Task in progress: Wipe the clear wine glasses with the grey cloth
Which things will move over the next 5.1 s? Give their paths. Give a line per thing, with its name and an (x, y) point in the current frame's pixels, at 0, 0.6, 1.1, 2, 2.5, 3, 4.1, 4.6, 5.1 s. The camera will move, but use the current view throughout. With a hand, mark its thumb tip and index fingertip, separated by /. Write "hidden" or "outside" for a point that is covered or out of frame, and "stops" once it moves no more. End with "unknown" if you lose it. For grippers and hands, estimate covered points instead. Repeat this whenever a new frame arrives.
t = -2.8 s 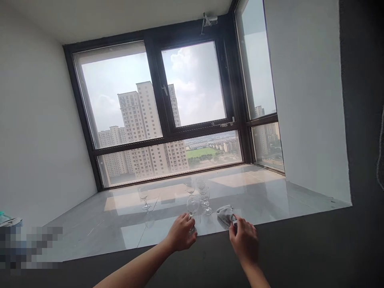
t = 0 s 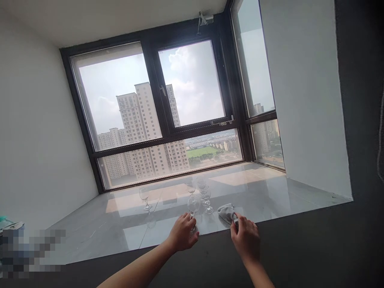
grey cloth: (227, 213) (227, 213) (227, 213) (226, 213) (227, 213) (227, 213) (228, 202) (200, 204) (193, 211)
clear wine glass: (193, 208) (193, 208) (193, 208) (193, 208) (193, 207) (193, 207) (198, 212) (200, 213) (201, 214)
right hand: (234, 221)/(234, 214) (234, 221)/(234, 214) (234, 221)/(235, 215) (234, 221)/(234, 215) (234, 221)/(234, 214) (234, 221)/(234, 214) (237, 207)/(237, 203) (211, 210)/(201, 203) (192, 217)/(193, 209)

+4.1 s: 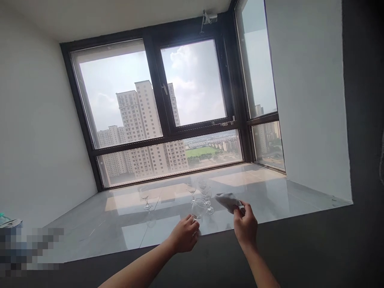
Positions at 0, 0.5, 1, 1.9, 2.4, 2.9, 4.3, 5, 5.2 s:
grey cloth: (229, 202) (202, 205) (195, 211) (207, 209) (209, 212) (208, 218) (205, 221) (222, 214) (221, 214)
clear wine glass: (199, 212) (200, 213) (202, 214) (204, 215) (205, 217) (205, 222) (196, 223) (183, 212) (183, 212)
right hand: (238, 207)/(238, 204) (212, 211)/(202, 204) (193, 217)/(194, 210) (203, 205)/(204, 200) (206, 207)/(206, 202) (208, 215)/(206, 205) (206, 218)/(209, 211) (223, 215)/(225, 206) (224, 216)/(225, 209)

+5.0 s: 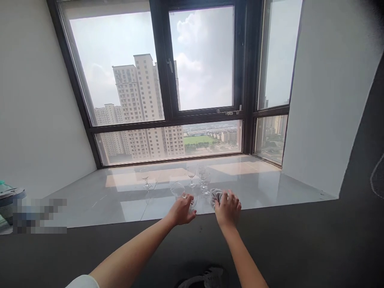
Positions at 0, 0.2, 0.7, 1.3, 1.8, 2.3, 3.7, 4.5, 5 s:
clear wine glass: (181, 194) (182, 193) (182, 190) (186, 190) (186, 189) (188, 190) (190, 188) (192, 185) (193, 181)
left hand: (194, 211)/(194, 204) (194, 211)/(194, 204) (194, 208)/(193, 202) (197, 209)/(195, 201) (194, 207)/(194, 201) (195, 209)/(197, 198) (192, 207)/(195, 201) (194, 207)/(195, 200) (195, 203)/(195, 194)
right hand: (219, 198)/(222, 191) (220, 200)/(221, 194) (222, 201)/(225, 195) (218, 205)/(221, 195) stops

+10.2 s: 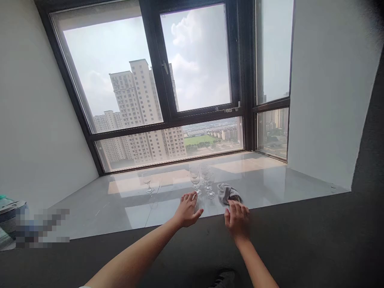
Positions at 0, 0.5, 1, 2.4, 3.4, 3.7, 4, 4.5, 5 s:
clear wine glass: (148, 182) (148, 182) (148, 182) (147, 182) (190, 193) (207, 196) stops
left hand: (203, 210)/(200, 195) (204, 211)/(202, 195) (191, 199)/(191, 197) (152, 184)/(150, 188) (194, 199)/(192, 205) (199, 201)/(202, 204) stops
right hand: (227, 209)/(227, 200) (227, 209)/(228, 201) (227, 209)/(227, 202) (228, 209)/(230, 199) (232, 202)/(230, 187) (239, 191)/(245, 178) (244, 187)/(246, 178) (243, 185)/(248, 179) (234, 187)/(239, 181)

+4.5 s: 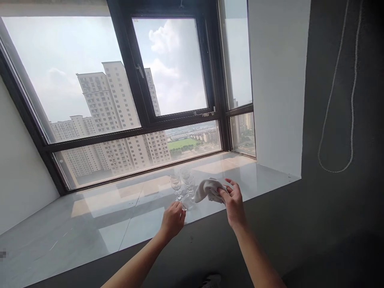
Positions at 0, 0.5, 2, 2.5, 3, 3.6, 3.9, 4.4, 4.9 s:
grey cloth: (210, 190) (206, 194) (199, 198) (198, 198) (213, 198) stops
clear wine glass: (188, 202) (189, 203) (189, 205) (187, 202) (178, 200) (180, 198) (180, 197) stops
left hand: (182, 210)/(184, 212) (182, 210)/(184, 213) (182, 213)/(185, 216) (183, 209)/(184, 213) (178, 201)/(177, 207) (182, 205)/(181, 212) (183, 207)/(184, 207) (187, 209)/(187, 198) (188, 209)/(186, 199)
right hand: (220, 186)/(224, 180) (213, 190)/(217, 182) (205, 197)/(204, 185) (208, 199)/(207, 189) (222, 198)/(224, 192) (222, 200)/(223, 195) stops

